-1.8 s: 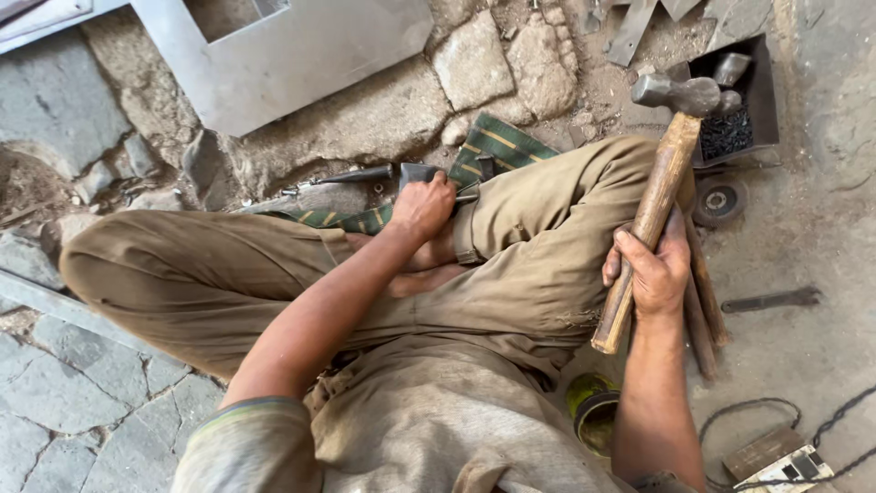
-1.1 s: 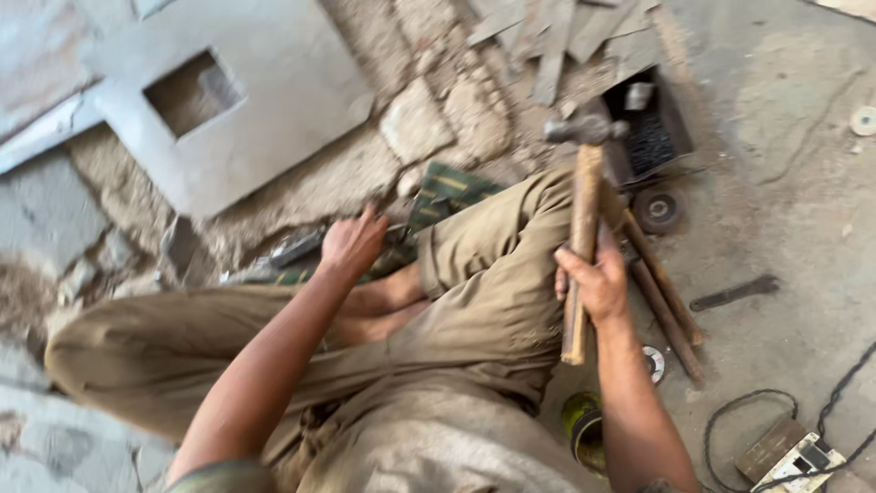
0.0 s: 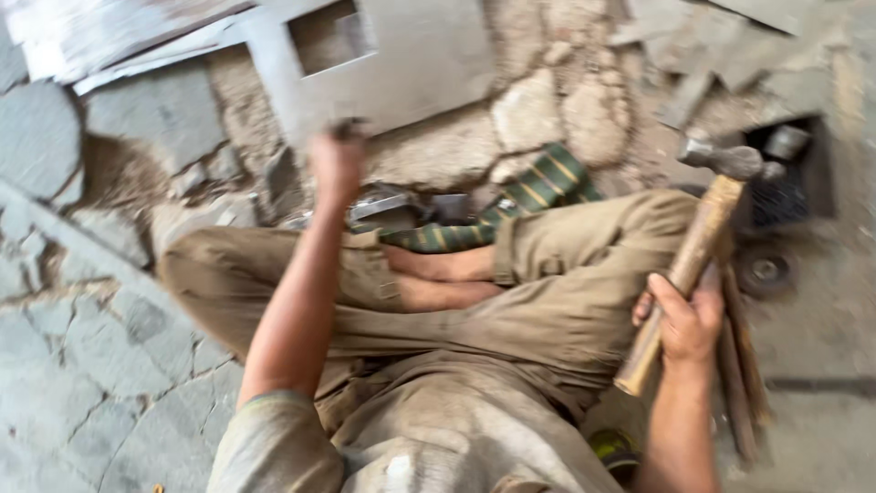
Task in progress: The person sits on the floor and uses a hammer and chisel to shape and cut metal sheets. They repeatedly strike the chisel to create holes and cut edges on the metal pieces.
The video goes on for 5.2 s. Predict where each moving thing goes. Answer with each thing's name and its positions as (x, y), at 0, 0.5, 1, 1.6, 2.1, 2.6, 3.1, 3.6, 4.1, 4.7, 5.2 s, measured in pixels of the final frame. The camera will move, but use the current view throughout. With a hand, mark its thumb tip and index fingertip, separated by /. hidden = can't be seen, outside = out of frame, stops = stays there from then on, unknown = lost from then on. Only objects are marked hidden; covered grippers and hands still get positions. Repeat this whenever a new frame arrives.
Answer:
ball-peen hammer with wooden handle: (691, 253) (481, 219) (476, 218) (477, 222) (471, 225) (451, 212) (431, 161) (364, 126) (439, 153) (428, 36) (430, 102)
metal sheet with rectangular cutout: (370, 48) (395, 50) (378, 51) (353, 52) (325, 64) (325, 64) (325, 64) (325, 64) (348, 43) (409, 18) (411, 19)
thin steel punch: (342, 130) (298, 145) (301, 141) (303, 143) (295, 151) (349, 120) (365, 119) (370, 117) (315, 146) (352, 85) (355, 81)
left hand: (361, 129)/(367, 124) (318, 142)/(318, 146) (321, 141)/(322, 144) (321, 138)/(317, 150) (294, 142)/(295, 136) (351, 110)/(343, 111) (371, 124)/(369, 121) (375, 122)/(373, 119) (331, 134)/(318, 153) (380, 89)/(348, 83) (378, 84)/(359, 86)
right hand: (658, 280)/(684, 249) (488, 232)/(495, 227) (482, 227)/(488, 231) (494, 225)/(486, 226) (487, 223)/(478, 226) (468, 246)/(481, 234) (505, 196)/(484, 137) (407, 176)/(436, 170) (463, 183)/(480, 197) (445, 157)/(462, 135) (443, 141)/(465, 138)

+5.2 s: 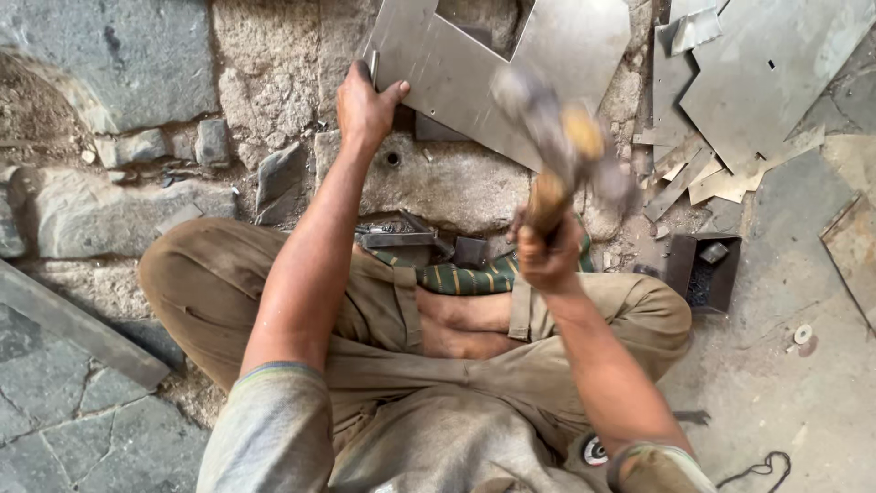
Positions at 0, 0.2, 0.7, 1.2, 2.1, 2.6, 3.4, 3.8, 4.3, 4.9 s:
ball-peen hammer with wooden handle: (554, 185) (485, 177) (495, 281) (495, 281) (495, 281) (517, 271) (508, 234) (513, 223) (518, 209) (471, 158)
metal sheet with rectangular cutout: (500, 58) (500, 62) (381, 38) (340, 33) (336, 39) (336, 39) (336, 39) (336, 39) outside (362, 0)
thin steel punch: (374, 71) (373, 75) (201, 62) (178, 95) (264, 104) (359, 113) (370, 119) (391, 135) (289, 108) (319, 88)
left hand: (404, 88)/(374, 77) (402, 86)/(370, 67) (247, 60)/(235, 54) (215, 92)/(202, 88) (270, 94)/(283, 92) (370, 108)/(346, 99) (389, 133)/(382, 126) (407, 141)/(396, 133) (323, 95)/(314, 105) (355, 73)/(323, 80)
right hand: (532, 213)/(527, 203) (488, 208)/(511, 193) (514, 163)/(505, 167) (451, 139)/(452, 141) (484, 182)/(508, 171) (504, 297)/(509, 282) (509, 266)/(514, 259) (497, 265)/(507, 249) (511, 238)/(507, 234) (475, 192)/(488, 187)

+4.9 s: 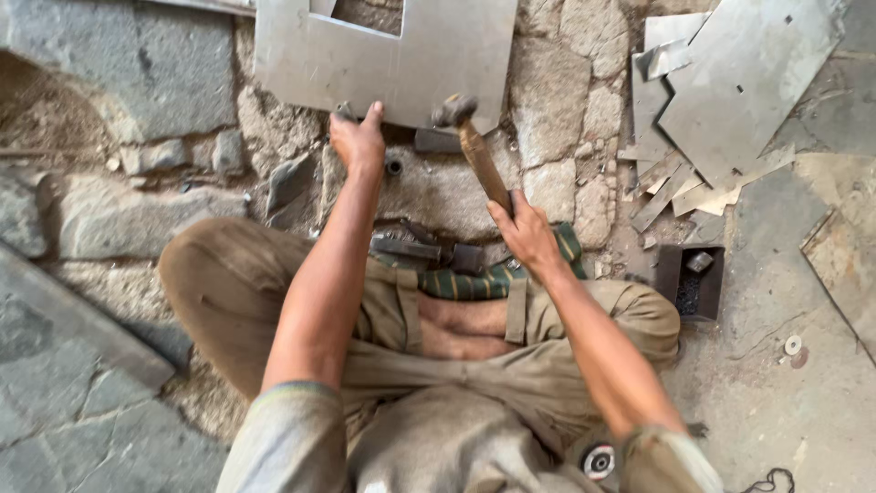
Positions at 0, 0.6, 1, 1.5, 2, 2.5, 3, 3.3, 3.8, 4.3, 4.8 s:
ball-peen hammer with wooden handle: (487, 174) (485, 189) (558, 281) (560, 280) (563, 274) (584, 278) (657, 238) (579, 216) (565, 288) (566, 294) (565, 277)
metal sheet with rectangular cutout: (386, 38) (374, 42) (403, 52) (421, 60) (421, 60) (421, 60) (421, 60) (421, 60) (448, 47) (386, 29) (441, 47)
thin steel punch: (346, 115) (323, 111) (341, 137) hidden hidden hidden hidden hidden hidden hidden hidden
thick dark steel chisel: hidden hidden hidden hidden (465, 243) (471, 116) (500, 128) (507, 131) (401, 144) (292, 67) (444, 80)
left hand: (379, 101)/(349, 108) (367, 104)/(343, 104) (376, 132)/(319, 133) (444, 240)/(446, 231) (458, 254)/(452, 243) (481, 121)/(461, 96) (512, 142)/(503, 130) (519, 140)/(516, 125) (430, 132)/(412, 130) (313, 85)/(292, 76) (456, 76)/(432, 64)
right hand: (492, 205)/(503, 201) (490, 216)/(495, 222) (563, 271)/(546, 290) (556, 273)/(542, 279) (558, 271)/(548, 276) (572, 282)/(566, 277) (636, 280)/(623, 259) (579, 238)/(566, 239) (570, 270)/(551, 286) (576, 273)/(553, 287) (568, 270)/(549, 282)

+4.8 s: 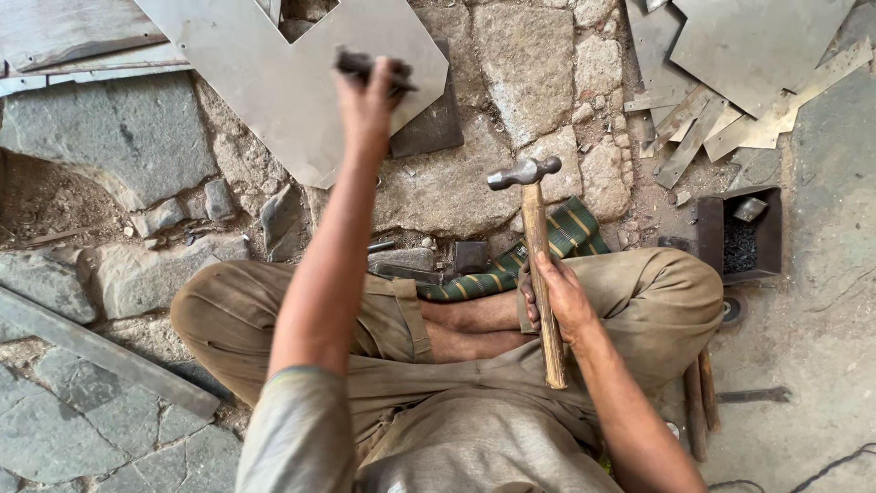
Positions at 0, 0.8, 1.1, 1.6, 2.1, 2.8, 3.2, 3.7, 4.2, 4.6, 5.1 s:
ball-peen hammer with wooden handle: (541, 263) (595, 174) (534, 194) (552, 273) (555, 265) (550, 262) (548, 243) (608, 186) (562, 231) (557, 245) (561, 223)
metal sheet with rectangular cutout: (301, 55) (301, 55) (301, 55) (320, 39) (260, 28) (287, 80) (287, 80) (287, 80) (285, 71) (302, 113) (302, 113)
thick dark steel chisel: (372, 70) (425, 78) (346, 54) (335, 10) (322, 45) (351, 87) (383, 81) (417, 96) (377, 124) (362, 101) (390, 56)
left hand: (380, 63)/(356, 55) (442, 91)/(424, 76) (361, 43)/(347, 34) (374, 25)/(335, 27) (328, 89)/(299, 51) (361, 89)/(326, 67) (391, 82)/(371, 68) (430, 105)/(419, 88) (385, 129)/(364, 122) (371, 100)/(358, 88) (400, 55)/(382, 44)
right hand: (542, 254)/(527, 269) (552, 210)/(556, 177) (539, 206)/(527, 219) (564, 253)/(541, 271) (562, 239)/(540, 259) (553, 239)/(536, 259) (545, 248)/(534, 257) (571, 235)/(558, 205) (562, 235)/(545, 248) (558, 247)/(547, 257) (561, 233)/(547, 240)

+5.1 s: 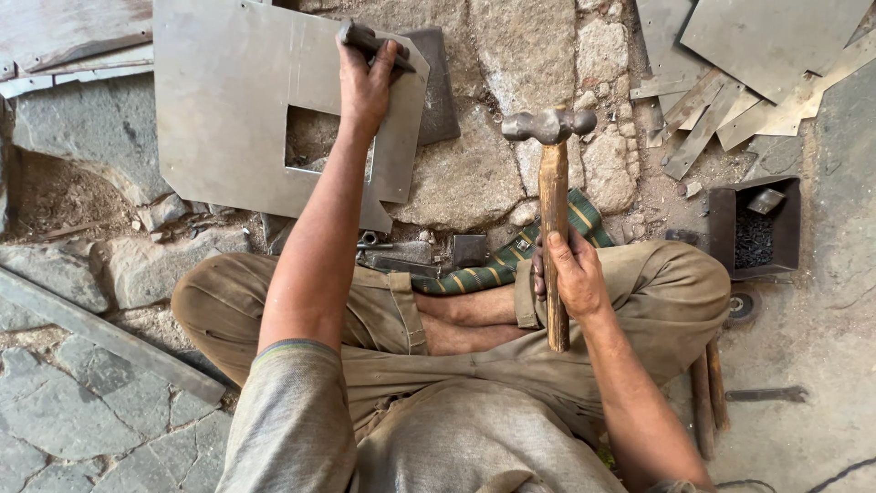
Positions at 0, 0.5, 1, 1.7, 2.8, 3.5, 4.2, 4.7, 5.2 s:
ball-peen hammer with wooden handle: (554, 222) (583, 152) (506, 133) (590, 251) (568, 240) (568, 240) (570, 246) (572, 249) (574, 241)
metal sheet with rectangular cutout: (287, 110) (287, 110) (287, 110) (287, 110) hidden (418, 59) (424, 86) (422, 78) (422, 78)
thin steel punch: hidden hidden hidden hidden hidden (336, 144) (330, 175) (318, 168) (345, 154)
thick dark steel chisel: (374, 47) (407, 34) (414, 48) (348, 121) (544, 204) stops
small steel ring die: (370, 238) (370, 238) (370, 238) (370, 238) hidden (405, 174) hidden hidden hidden
left hand: (388, 45)/(370, 33) (426, 58)/(412, 28) (422, 59)/(417, 26) (374, 127)/(349, 111) unknown
right hand: (553, 233)/(540, 240) (580, 206)/(554, 191) (505, 136)/(507, 155) (594, 228)/(573, 250) (493, 241)/(509, 205) (405, 188)/(411, 152) (552, 228)/(580, 202) (552, 227)/(577, 197) (571, 224)/(557, 222)

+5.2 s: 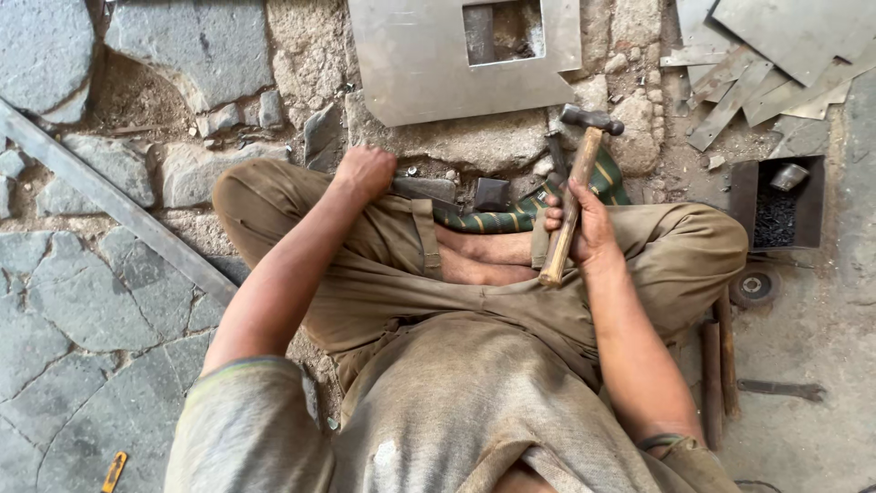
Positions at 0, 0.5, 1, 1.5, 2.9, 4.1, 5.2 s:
ball-peen hammer with wooden handle: (575, 192) (587, 207) (573, 170) (525, 157) (508, 227) (509, 232) (575, 169)
metal sheet with rectangular cutout: (463, 41) (463, 41) (463, 41) (463, 41) outside (380, 42) (380, 37)
thin steel punch: (378, 99) (403, 90) (424, 94) (408, 85) (347, 46) (257, 103) (443, 108)
left hand: (384, 160)/(376, 164) (411, 88)/(396, 76) (433, 102)/(425, 98) (415, 91)/(414, 86) (379, 47)/(357, 38) (283, 98)/(267, 105) (445, 116)/(440, 107)
right hand: (573, 182)/(561, 183) (561, 242)/(560, 236) (579, 225)/(561, 209) (536, 183)/(527, 187) (518, 206)/(509, 239) (514, 211)/(501, 238) (522, 205)/(528, 193)

